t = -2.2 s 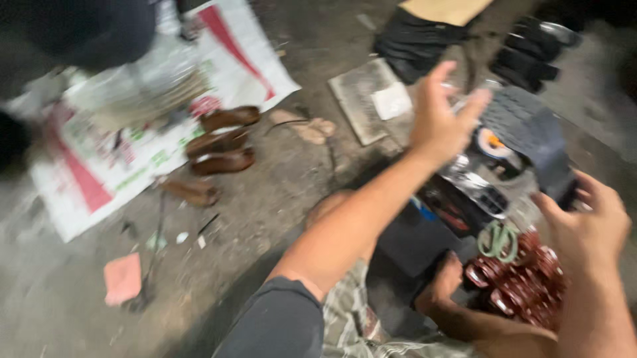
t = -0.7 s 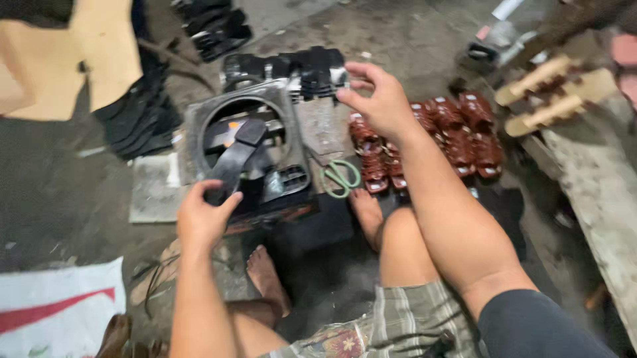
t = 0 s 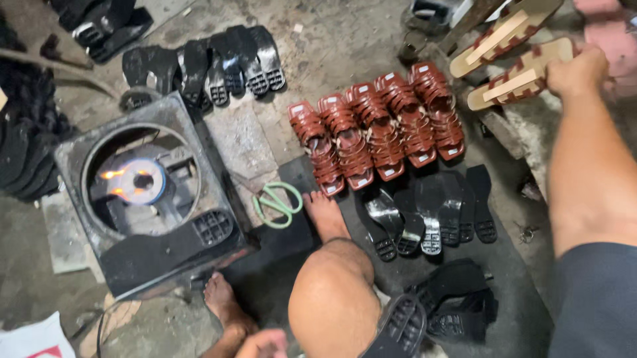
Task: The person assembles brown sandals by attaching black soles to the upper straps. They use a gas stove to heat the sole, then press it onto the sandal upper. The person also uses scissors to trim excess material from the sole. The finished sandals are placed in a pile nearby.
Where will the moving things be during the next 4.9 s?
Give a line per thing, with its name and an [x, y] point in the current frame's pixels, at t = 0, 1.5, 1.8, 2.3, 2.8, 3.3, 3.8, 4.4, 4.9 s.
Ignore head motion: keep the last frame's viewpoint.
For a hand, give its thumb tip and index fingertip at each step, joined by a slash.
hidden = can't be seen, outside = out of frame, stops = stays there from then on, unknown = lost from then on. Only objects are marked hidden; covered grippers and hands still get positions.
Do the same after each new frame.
brown strappy sandal upper: [521, 77] outside [6, 325] outside outside outside outside outside outside
black rubber sole: [396, 331] [396, 331] [396, 331] [396, 331] [360, 318] outside outside outside outside
left hand: [266, 348]/[255, 327] outside outside outside outside outside outside outside outside
right hand: [544, 54]/[581, 36] [91, 222]/[72, 209] [125, 203]/[112, 188] [191, 213]/[175, 196] outside/[380, 340] outside outside outside outside

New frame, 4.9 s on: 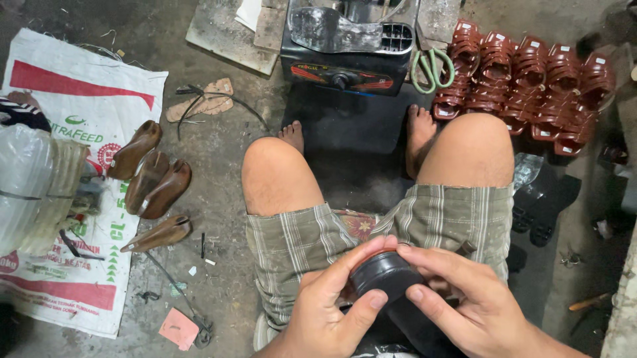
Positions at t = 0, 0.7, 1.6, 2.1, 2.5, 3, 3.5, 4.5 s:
brown strappy sandal upper: [370, 261] [399, 225] [393, 215] [404, 251] [394, 253] [388, 245] [385, 240] [333, 216]
black rubber sole: [403, 298] [398, 265] [425, 230] [413, 279] [429, 284] [383, 269] [383, 264] [356, 205]
left hand: [381, 296]/[379, 240] [320, 243]/[306, 210] [395, 274]/[374, 217] [385, 274]/[391, 253] [395, 291]/[394, 265] [362, 270]/[361, 248] [371, 258]/[370, 237] [426, 226]/[429, 210]
right hand: [416, 296]/[405, 255] [466, 302]/[458, 273] [443, 212]/[452, 192] [434, 283]/[432, 270] [430, 291]/[430, 271] [425, 259]/[429, 251] [421, 253]/[440, 221] [439, 228]/[444, 203]

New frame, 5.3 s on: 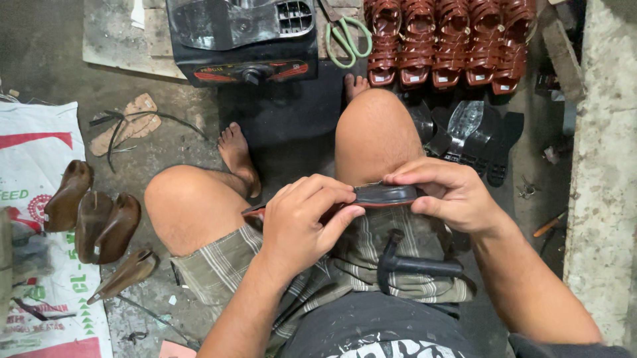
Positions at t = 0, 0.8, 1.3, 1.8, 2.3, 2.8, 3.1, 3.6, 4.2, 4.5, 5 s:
brown strappy sandal upper: [333, 210] [380, 244] [348, 257] [344, 258] [317, 133] [342, 179] [336, 228] [333, 216] [283, 278] [291, 275] [306, 272]
black rubber sole: [350, 199] [410, 250] [335, 238] [337, 230] [294, 113] hidden hidden hidden [298, 274] [306, 270] [322, 267]
black-handled hammer: [416, 265] hidden hidden hidden hidden hidden hidden hidden [406, 236] [456, 264] [415, 290]
left hand: [360, 212]/[348, 201] [379, 339]/[361, 289] [339, 292]/[305, 254] [323, 281]/[311, 255] [232, 223]/[261, 188] [226, 240]/[267, 180] [292, 215]/[305, 189] [279, 217]/[292, 183] [302, 292]/[248, 218] [320, 331]/[278, 226] [339, 318]/[292, 221]
right hand: [414, 207]/[399, 181] [419, 357]/[400, 305] [353, 255]/[339, 233] [349, 262]/[340, 252] [352, 248]/[343, 229] [390, 241]/[373, 206] [385, 234]/[372, 213] [359, 219]/[363, 204] [428, 272]/[394, 257] [416, 286]/[408, 265] [381, 315]/[372, 307]

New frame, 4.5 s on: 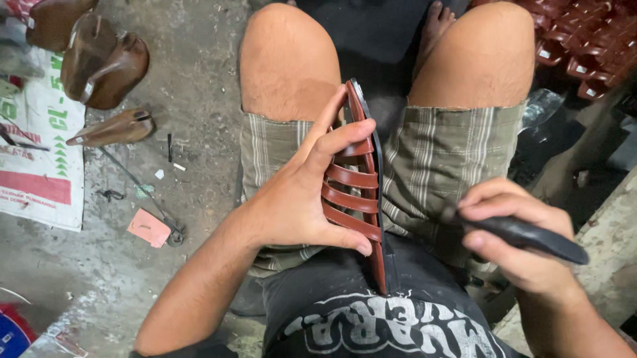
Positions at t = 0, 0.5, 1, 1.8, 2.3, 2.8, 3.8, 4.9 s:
brown strappy sandal upper: [356, 189] [367, 192] [367, 189] [370, 191] [368, 187] [370, 193] [368, 199] [391, 178]
black rubber sole: [378, 189] [390, 192] [392, 190] [393, 190] [390, 191] [394, 198] [390, 201] [423, 169]
black-handled hammer: [518, 234] [463, 245] [461, 229] [463, 221] [460, 210] [469, 208] [483, 189] [548, 193]
left hand: [363, 258]/[368, 124] [380, 251]/[381, 126] [378, 238]/[382, 133] [383, 221]/[389, 135] [383, 214]/[359, 89] [381, 214]/[371, 97] [378, 197]/[366, 99] [414, 211]/[415, 132]
right hand: [465, 243]/[467, 220] [421, 261]/[416, 250] [420, 245]/[416, 235] [416, 234]/[413, 222] [413, 219]/[414, 209] [418, 218]/[420, 204] [430, 204]/[427, 193] [469, 213]/[465, 200]

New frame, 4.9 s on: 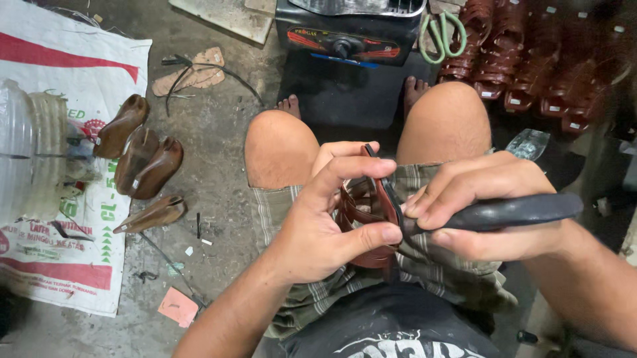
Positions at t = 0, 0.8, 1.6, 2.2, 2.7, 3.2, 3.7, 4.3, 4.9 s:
brown strappy sandal upper: [368, 214] [367, 217] [371, 222] [366, 209] [379, 200] [402, 241] [398, 252] [398, 249] [399, 254]
black rubber sole: [392, 204] [385, 210] [390, 211] [383, 203] [397, 193] [422, 245] [416, 256] [411, 253] [415, 258]
black-handled hammer: [496, 213] [472, 221] [480, 208] [463, 207] [502, 236] [508, 272] [499, 286] [494, 293] [485, 259]
left hand: [393, 240]/[380, 176] [388, 231]/[386, 190] [386, 227]/[389, 193] [377, 234]/[371, 172] [395, 241]/[393, 197] [423, 286]/[431, 208] [423, 295]/[433, 240] [425, 294]/[438, 251] [427, 300]/[430, 214]
right hand: [438, 237]/[431, 226] [427, 233]/[424, 220] [436, 230]/[429, 219] [426, 221]/[423, 210] [459, 249]/[456, 237] [468, 290]/[466, 280] [460, 301]/[458, 292] [457, 306]/[455, 295] [459, 290]/[443, 280]

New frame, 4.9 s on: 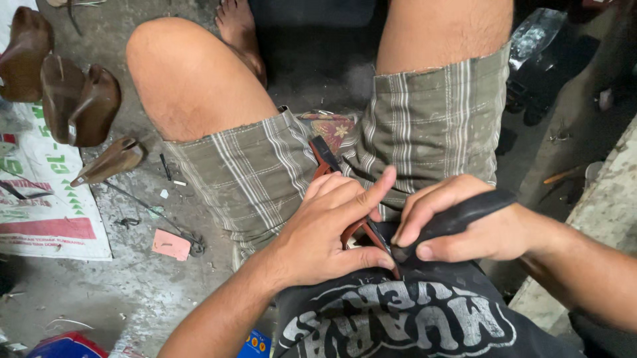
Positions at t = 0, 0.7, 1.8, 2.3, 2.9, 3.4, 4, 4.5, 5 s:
brown strappy sandal upper: [356, 224] [337, 199] [340, 208] [345, 219] [342, 234] [347, 239] [357, 260] [358, 254] [353, 248]
black rubber sole: [374, 227] [352, 188] [349, 195] [357, 205] [352, 206] [359, 212] [367, 233] [370, 231] [362, 225]
black-handled hammer: [456, 221] [445, 270] [463, 249] [463, 249] [468, 251] [468, 244] [475, 243] [490, 247] [468, 218]
left hand: [389, 271]/[392, 172] [353, 229]/[285, 125] [376, 280]/[355, 174] [374, 278]/[358, 186] [365, 285]/[364, 226] [369, 276]/[370, 225] [349, 282]/[302, 136] [361, 273]/[321, 140] [347, 251]/[307, 121]
right hand: [424, 257]/[407, 247] [389, 261]/[407, 222] [416, 280]/[409, 268] [413, 274]/[409, 262] [417, 283]/[410, 273] [414, 274]/[410, 262] [429, 275]/[419, 264] [427, 285]/[420, 274] [410, 256]/[404, 245]

